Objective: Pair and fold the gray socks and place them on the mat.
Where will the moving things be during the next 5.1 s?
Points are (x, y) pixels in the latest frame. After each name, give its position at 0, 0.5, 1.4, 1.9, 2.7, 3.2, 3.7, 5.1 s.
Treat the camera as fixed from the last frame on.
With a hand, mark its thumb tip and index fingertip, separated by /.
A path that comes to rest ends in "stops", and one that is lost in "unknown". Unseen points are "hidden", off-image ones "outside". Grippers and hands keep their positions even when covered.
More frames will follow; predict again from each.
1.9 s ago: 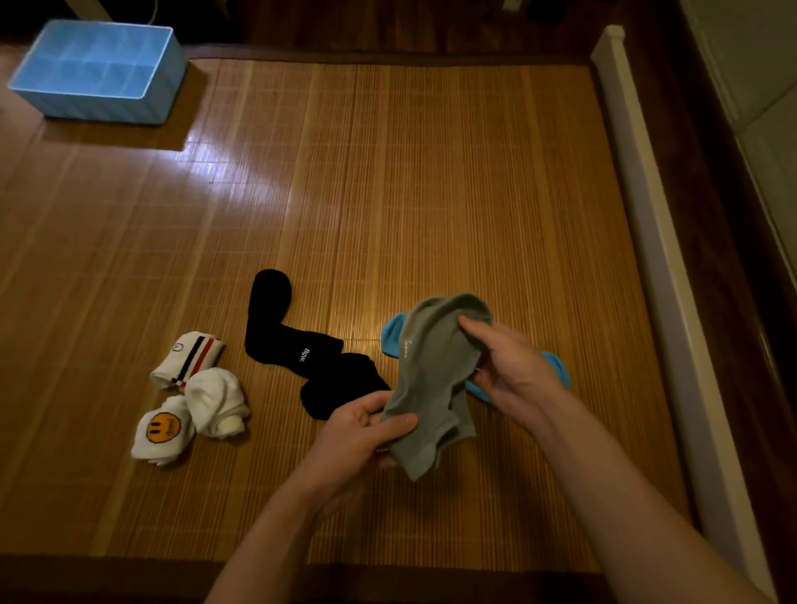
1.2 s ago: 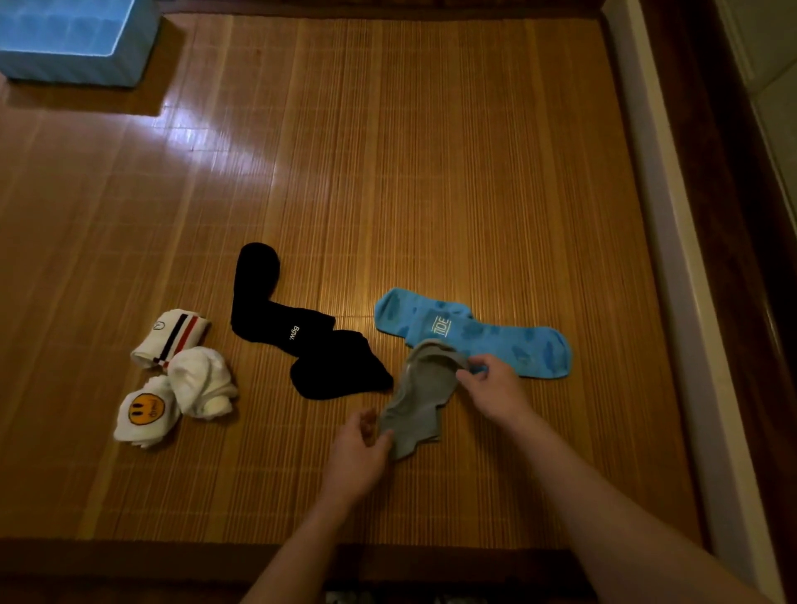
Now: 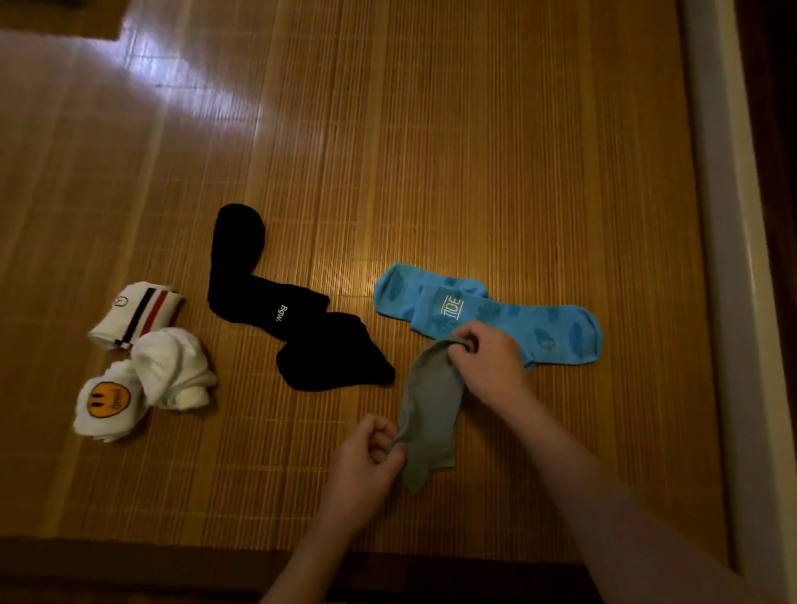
pair of gray socks: (431, 406) (423, 411) (430, 402) (421, 410) (432, 415) (442, 405) (474, 424) (429, 372)
left hand: (400, 444)/(398, 439) (402, 458)/(395, 427) (423, 467)/(452, 419) (403, 525)/(432, 458) (403, 510)/(423, 451) (432, 453)/(440, 429) (465, 412)/(463, 403) (409, 344)/(405, 341)
right hand: (450, 343)/(450, 342) (438, 368)/(451, 334) (444, 368)/(442, 354) (436, 406)/(433, 389) (454, 365)/(454, 359) (450, 378)/(447, 360) (466, 377)/(460, 373) (435, 352)/(438, 360)

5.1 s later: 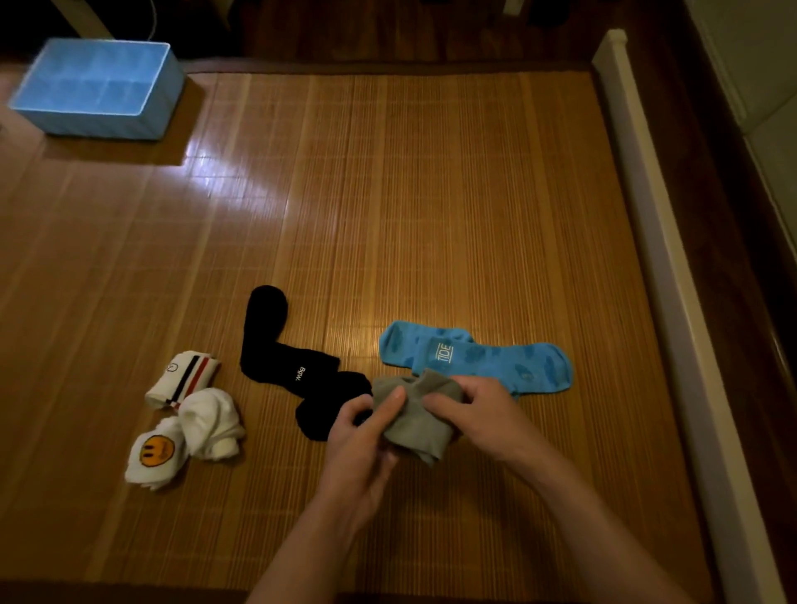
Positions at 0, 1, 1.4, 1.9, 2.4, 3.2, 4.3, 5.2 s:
pair of gray socks: (417, 415) (404, 412) (400, 421) (414, 434) (417, 430) (392, 437) (370, 447) (351, 438)
left hand: (400, 392)/(399, 391) (378, 436)/(386, 413) (373, 408)/(390, 401) (391, 402)/(402, 393) (400, 398)/(407, 391) (383, 420)/(385, 403) (381, 465)/(384, 441) (359, 452)/(365, 417)
right hand: (420, 398)/(424, 405) (403, 419)/(410, 390) (411, 406)/(412, 377) (423, 402)/(415, 392) (432, 405)/(414, 397) (398, 422)/(387, 400) (380, 459)/(366, 434) (356, 440)/(345, 425)

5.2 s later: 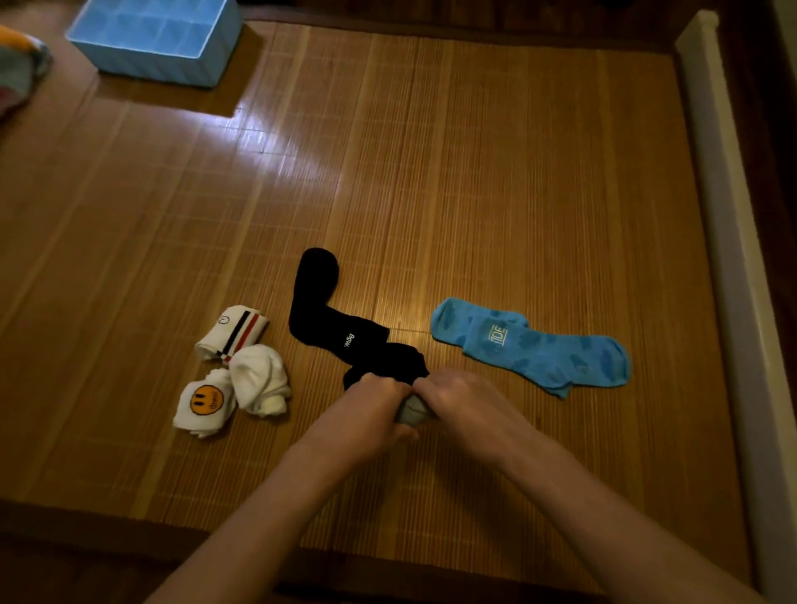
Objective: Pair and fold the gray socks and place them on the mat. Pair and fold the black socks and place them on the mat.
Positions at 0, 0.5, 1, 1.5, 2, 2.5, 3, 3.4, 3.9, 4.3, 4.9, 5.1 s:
pair of gray socks: (413, 408) (341, 432) (279, 444) (300, 335) (274, 339) stops
black sock with white logo: (387, 364) (387, 364) (387, 364) (387, 364) (387, 364) (387, 364) (374, 381) (418, 376) (475, 373) (544, 393) (583, 376) (591, 380)
black sock with white logo: (318, 318) (318, 318) (318, 318) (318, 318) (318, 318) (318, 318) (318, 318) (318, 318) (318, 318) (318, 318) (318, 318) (334, 318)
left hand: (423, 424)/(428, 389) (335, 436)/(346, 412) (286, 453)/(290, 432) (264, 422)/(273, 410) (269, 430)/(281, 423) (263, 429)/(277, 421) (289, 428)/(302, 421) (357, 410)/(370, 415) (422, 362)/(437, 354) (444, 397)/(464, 388) (375, 395)/(368, 363) (388, 368)/(383, 329)
right hand: (420, 410)/(408, 395) (328, 449)/(331, 432) (278, 445)/(282, 438) (303, 329)/(313, 330) (274, 339)/(289, 344) (259, 345)/(290, 319) (391, 369)/(412, 331) (432, 358)/(423, 366) (489, 390)/(492, 411) (579, 389)/(566, 375) (589, 366)/(582, 365) (605, 361)/(592, 347)

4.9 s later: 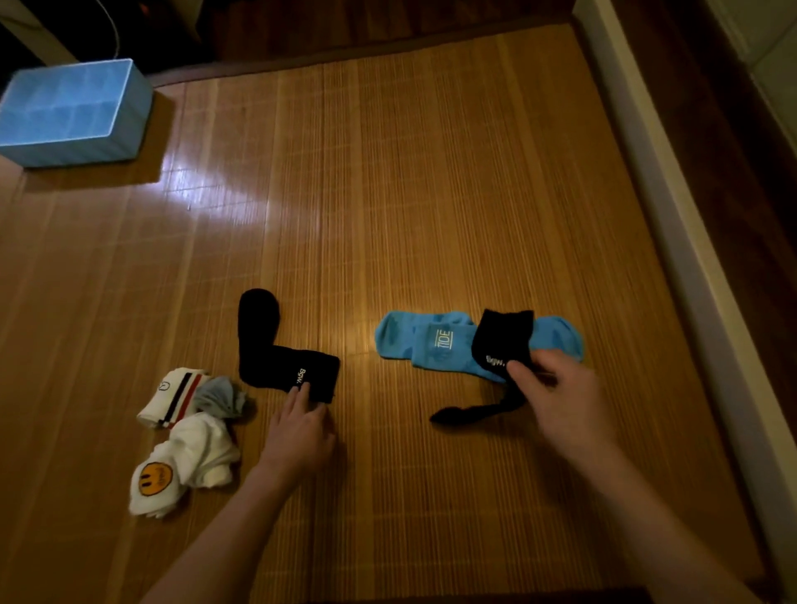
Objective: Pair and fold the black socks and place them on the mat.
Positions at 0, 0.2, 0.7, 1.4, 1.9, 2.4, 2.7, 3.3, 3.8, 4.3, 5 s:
black sock with white logo: (503, 371) (510, 373) (533, 374) (477, 388) (440, 417) (430, 382) (422, 394) (407, 383) (406, 373) (417, 357) (384, 395)
black sock with white logo: (268, 359) (276, 360) (400, 396) (418, 369) (416, 344) (414, 323) (409, 327) (410, 359) (409, 366) (415, 359) (383, 396)
left hand: (330, 428)/(322, 396) (330, 400)/(320, 361) (349, 350)/(354, 322) (403, 343)/(425, 324) (399, 352)/(434, 332) (387, 340)/(428, 321) (375, 351)/(422, 338) (378, 345)/(403, 312) (343, 314)/(380, 290) (349, 296)/(386, 273) (302, 327)/(328, 311)
right hand: (515, 357)/(509, 357) (526, 349)/(513, 337) (541, 336)/(527, 315) (463, 352)/(448, 325) (433, 370)/(420, 342) (425, 337)/(425, 318) (421, 337)/(424, 321) (435, 325)/(438, 315) (421, 387)/(438, 350) (456, 396)/(454, 406) (443, 428)/(441, 414)

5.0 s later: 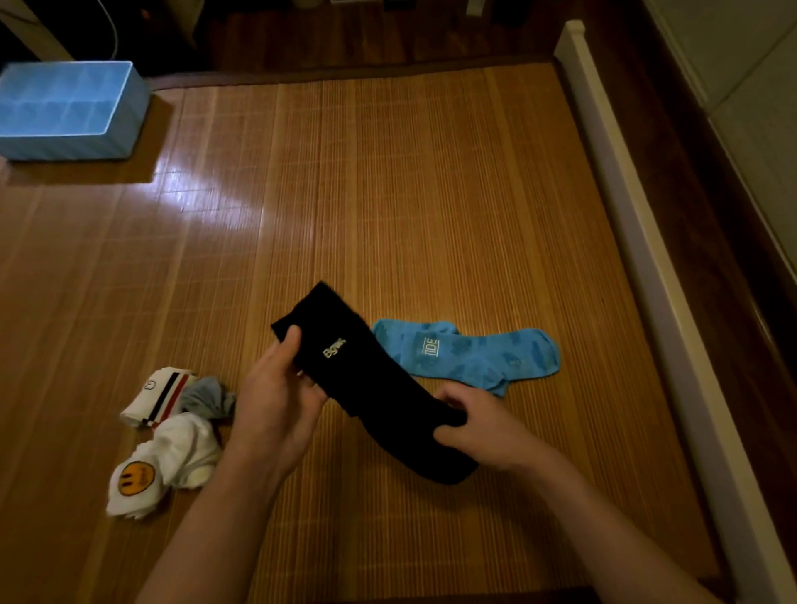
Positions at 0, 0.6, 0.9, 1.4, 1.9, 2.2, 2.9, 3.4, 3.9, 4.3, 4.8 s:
black sock with white logo: (380, 392) (406, 446) (406, 446) (404, 441) (403, 437) (401, 435) (416, 422) (415, 421) (409, 430) (418, 430) (438, 343)
black sock with white logo: (374, 399) (403, 452) (403, 454) (402, 448) (401, 443) (399, 441) (414, 428) (413, 427) (408, 436) (417, 436) (435, 350)
left hand: (302, 327)/(327, 314) (353, 464)/(347, 423) (372, 487)/(376, 440) (322, 436)/(309, 427) (316, 438)/(310, 441) (322, 440)/(313, 415) (298, 444)/(285, 412) (383, 495)/(385, 471) (392, 515)/(396, 467) (401, 462)/(390, 411) (408, 406)/(408, 364)
right hand: (431, 428)/(429, 416) (462, 442)/(466, 404) (457, 478)/(448, 434) (474, 423)/(498, 414) (478, 405)/(485, 404) (480, 406)/(492, 394) (473, 430)/(483, 405) (472, 405)/(490, 404) (452, 397)/(456, 385) (446, 393)/(446, 376) (447, 350)/(441, 323)

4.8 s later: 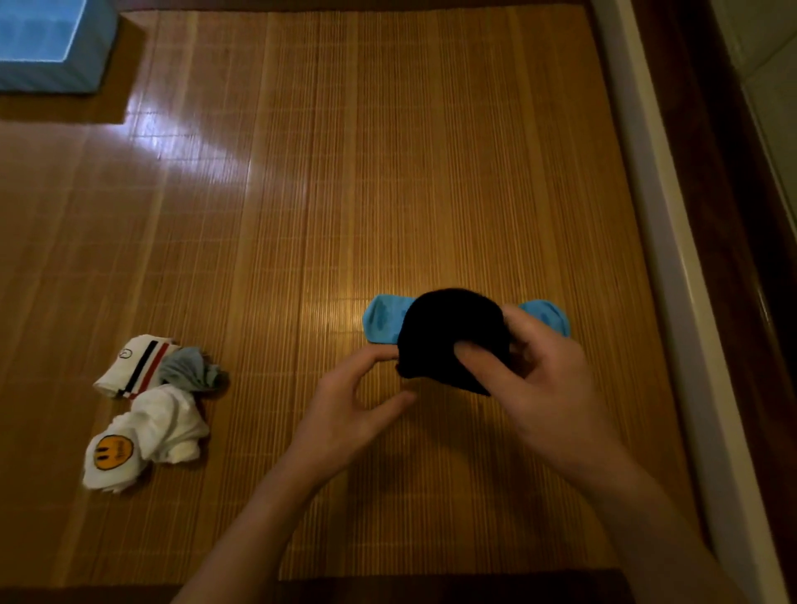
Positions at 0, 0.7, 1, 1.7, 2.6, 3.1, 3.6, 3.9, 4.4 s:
black sock with white logo: (451, 334) (433, 407) (458, 406) (449, 423) (434, 455) (462, 437) (469, 414) (461, 412) (433, 433)
black sock with white logo: (446, 341) (430, 412) (455, 412) (446, 429) (427, 456) (456, 440) (463, 417) (456, 414) (429, 436)
left hand: (407, 393)/(409, 348) (386, 453)/(397, 407) (436, 471)/(432, 380) (438, 419)/(455, 393) (422, 419)/(441, 395) (461, 464)/(459, 416) (441, 460)/(443, 418) (421, 453)/(424, 418) (403, 457)/(407, 436)
right hand: (461, 342)/(455, 311) (438, 436)/(428, 426) (467, 408)/(454, 385) (482, 371)/(466, 338) (477, 406)/(494, 347) (479, 361)/(473, 351) (483, 366)/(467, 356) (490, 363)/(479, 349) (458, 401)/(455, 374)

